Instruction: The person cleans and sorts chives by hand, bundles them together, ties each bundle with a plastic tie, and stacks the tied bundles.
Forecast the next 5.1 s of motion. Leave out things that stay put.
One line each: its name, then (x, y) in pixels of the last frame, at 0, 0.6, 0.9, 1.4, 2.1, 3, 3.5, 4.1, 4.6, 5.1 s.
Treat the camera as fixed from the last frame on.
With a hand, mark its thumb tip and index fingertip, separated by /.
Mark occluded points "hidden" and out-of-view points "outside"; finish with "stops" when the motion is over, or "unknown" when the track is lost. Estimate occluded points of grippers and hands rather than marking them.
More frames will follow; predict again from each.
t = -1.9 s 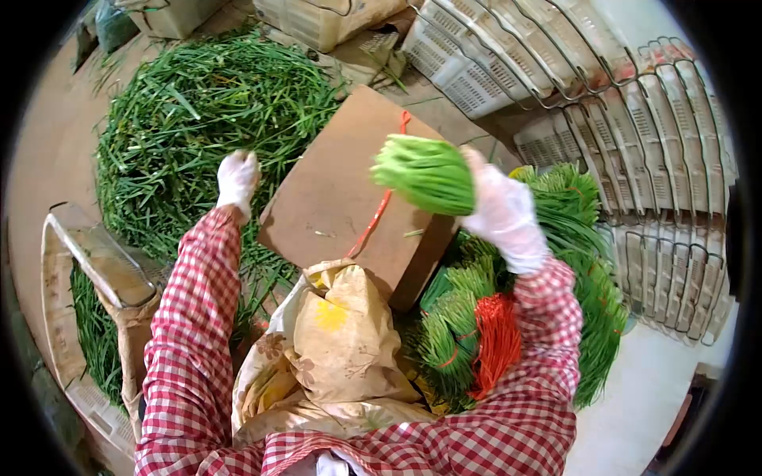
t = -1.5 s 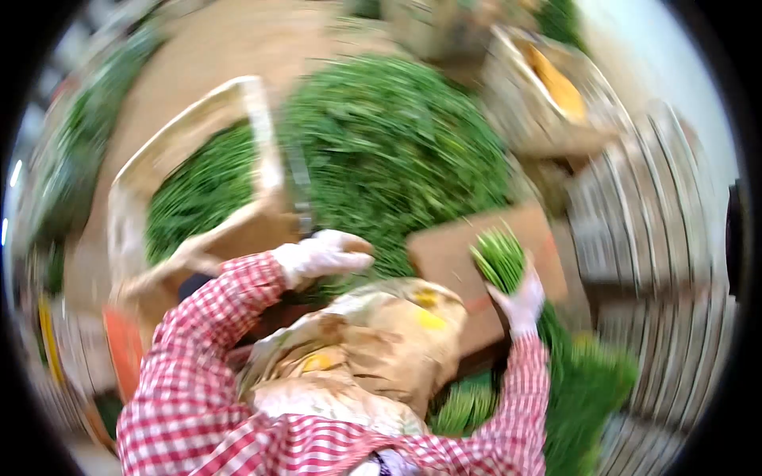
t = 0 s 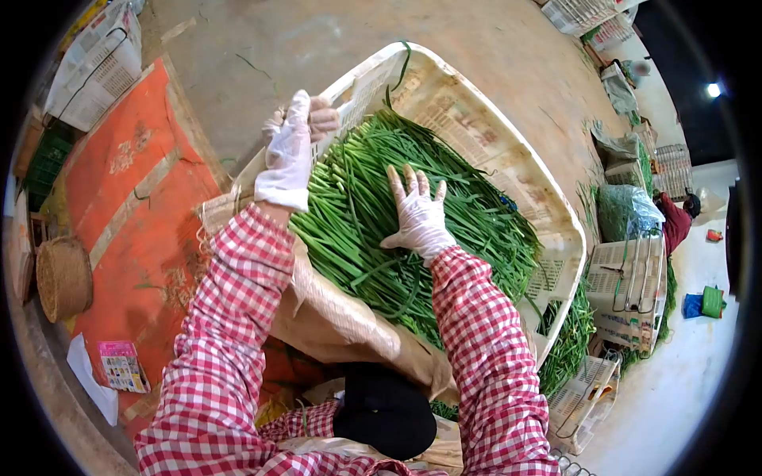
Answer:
bunch of green chives: (402, 205) (402, 207) (450, 206) (494, 229) hidden outside outside outside outside outside
left hand: (303, 92)/(324, 106) (308, 95)/(327, 107) (314, 103)/(327, 112) (489, 159)/(505, 182) unknown
right hand: (388, 244)/(396, 167) (403, 238)/(428, 187) (440, 231)/(460, 204) (474, 238)/(489, 221) unknown

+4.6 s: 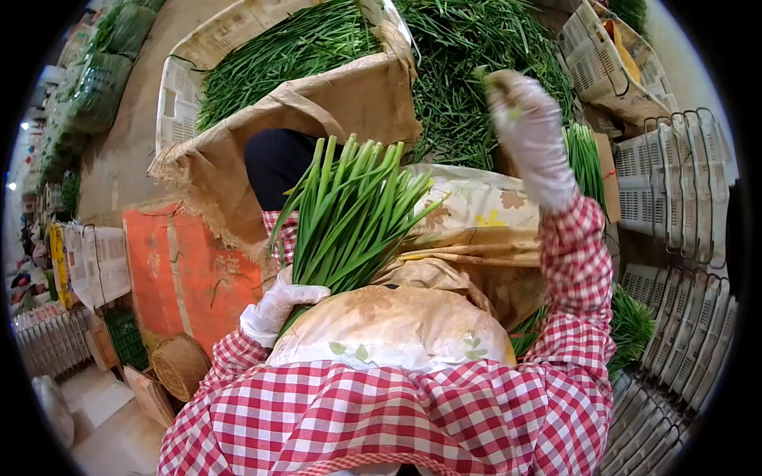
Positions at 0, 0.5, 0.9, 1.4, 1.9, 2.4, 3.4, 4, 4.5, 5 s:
bunch of green chives: (339, 232) (346, 228) (328, 222) (369, 205) (348, 200) (347, 211) (355, 215) (331, 213) (350, 215) (386, 215)
left hand: (325, 294)/(334, 259) (312, 283)/(334, 258) (311, 285)/(313, 250) (282, 237)/(280, 178) (332, 274)/(340, 233) (310, 251)/(335, 239) (302, 245)/(334, 237) (288, 236)/(322, 227) (299, 245)/(331, 233) (341, 266)/(351, 244)
right hand: (490, 91)/(483, 84) (396, 125)/(404, 133) (490, 123)/(502, 121) (390, 169)/(373, 183) (492, 120)/(481, 124) (419, 179)/(411, 158) (432, 109)/(424, 107) (400, 196)/(425, 134) (471, 133)/(463, 125) (415, 141)/(416, 111)

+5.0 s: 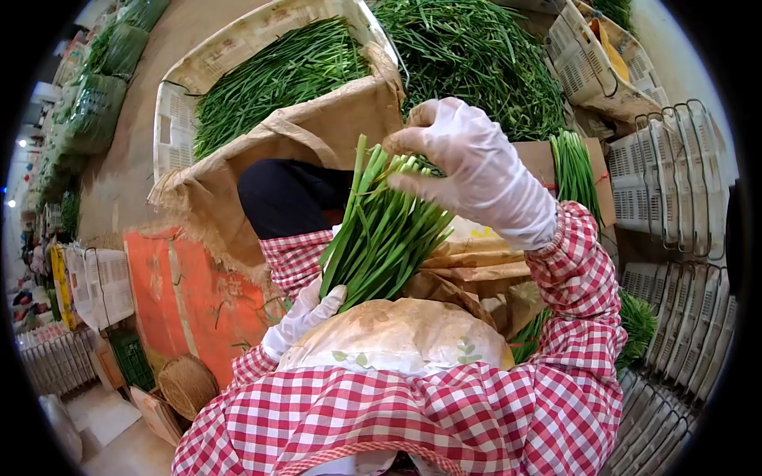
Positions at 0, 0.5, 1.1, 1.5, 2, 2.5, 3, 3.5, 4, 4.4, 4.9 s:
bunch of green chives: (381, 240) (388, 243) (386, 252) (381, 249) (382, 248) (386, 247) (382, 248) (357, 246) stops
left hand: (340, 292)/(349, 270) (350, 296)/(358, 268) (359, 294)/(362, 267) (357, 291)/(330, 241) (353, 295)/(336, 250) (363, 304)/(353, 256) (345, 285)/(354, 270) (311, 257)/(328, 247) (301, 263)/(322, 256) (294, 263)/(321, 257) (301, 273)/(326, 267)
right hand: (404, 173)/(403, 144) (401, 210)/(413, 162) (395, 189)/(400, 167) (407, 157)/(401, 152) (522, 105)/(529, 105) (434, 97)/(434, 118) (418, 105)/(419, 125) (412, 139)/(416, 150) (403, 201)/(416, 189) (522, 96)/(518, 87) (384, 188)/(373, 161)

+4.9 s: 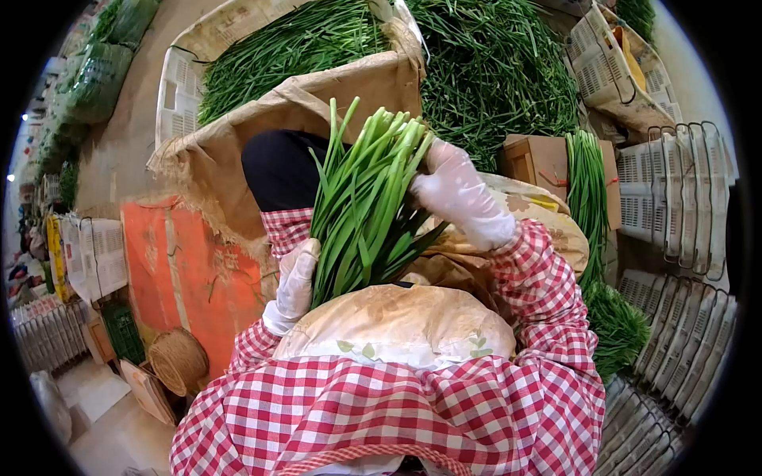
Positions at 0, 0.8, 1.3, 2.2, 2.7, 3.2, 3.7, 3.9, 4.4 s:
bunch of green chives: (363, 220) (389, 218) (370, 223) (446, 116) (553, 168) (552, 244) (542, 228) (540, 236) (536, 247)
left hand: (308, 248)/(334, 243) (356, 278)/(351, 237) (317, 248)/(333, 235) (457, 212)/(434, 145) (457, 148)/(447, 116) (401, 120)/(374, 104) (486, 159)/(473, 159) (486, 164)/(473, 142) (470, 170)/(470, 144)
right hand: (402, 165)/(392, 136) (478, 69)/(497, 57) (613, 22)/(600, 22) (445, 125)/(417, 112) (570, 196)/(522, 189) (570, 250)/(532, 238) (542, 242)/(520, 236) (540, 247)/(523, 238) (531, 255)/(524, 232)

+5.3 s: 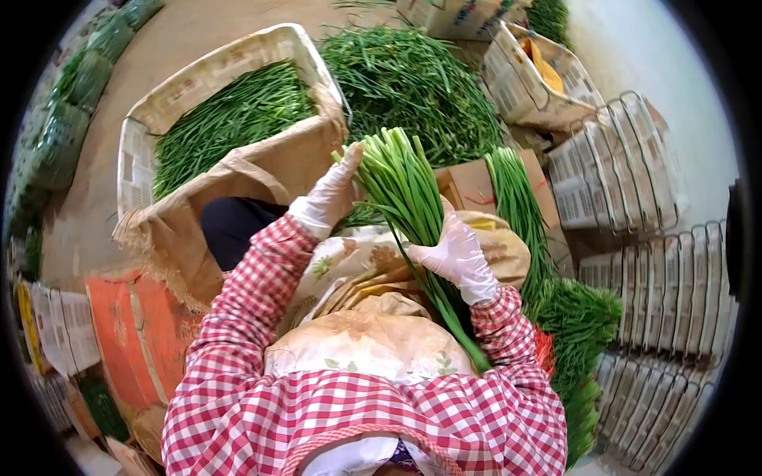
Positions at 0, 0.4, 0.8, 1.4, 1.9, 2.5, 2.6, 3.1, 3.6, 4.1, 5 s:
bunch of green chives: (421, 232) (363, 222) (393, 219) (368, 233) (243, 118) (413, 71) (464, 66) (603, 211) (519, 206) (525, 209) (514, 205)
left hand: (354, 144)/(387, 148) (343, 156)/(354, 121) (383, 160)/(394, 133) (348, 160)/(365, 152) (105, 87)/(120, 71) outside outside (410, 9)/(422, 12) (391, 128)/(392, 135) (529, 192)/(537, 186) (527, 193)/(521, 190)
right hand: (407, 247)/(446, 193) (349, 265)/(378, 188) (322, 77)/(303, 74) (344, 233)/(333, 223) (405, 223)/(407, 220) (293, 112)/outside (375, 75)/outside (602, 213)/(612, 187) (500, 196)/(537, 191) (502, 198)/(532, 193) (551, 176)/(556, 178)

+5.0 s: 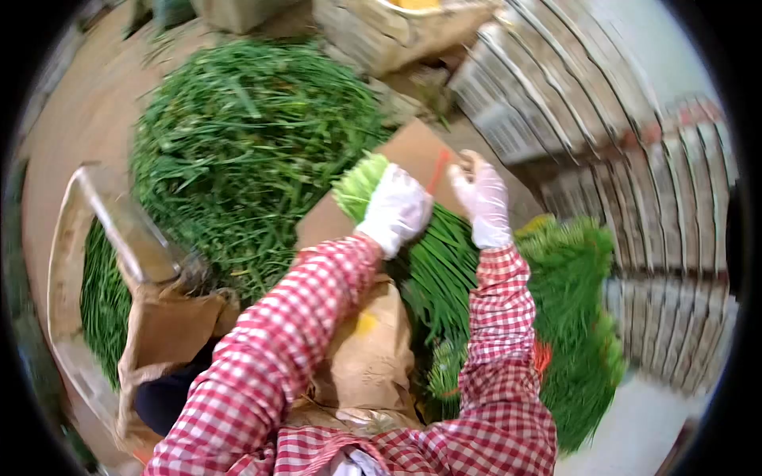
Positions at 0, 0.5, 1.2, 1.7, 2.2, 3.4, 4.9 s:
bunch of green chives: hidden hidden hidden hidden (120, 380) (134, 381) (76, 353)
left hand: (428, 206)/(418, 201) (444, 193)/(438, 174) (123, 372)/(117, 360) (109, 370)/(113, 365) (98, 428)/(100, 423) (83, 414)/(83, 407) (71, 354)/(74, 333)
right hand: (454, 176)/(465, 163) (437, 207)/(446, 204) (443, 211)/(448, 200) (438, 201)/(443, 196) (429, 171)/(444, 158) (138, 374)/(127, 364) (61, 353)/(63, 344)

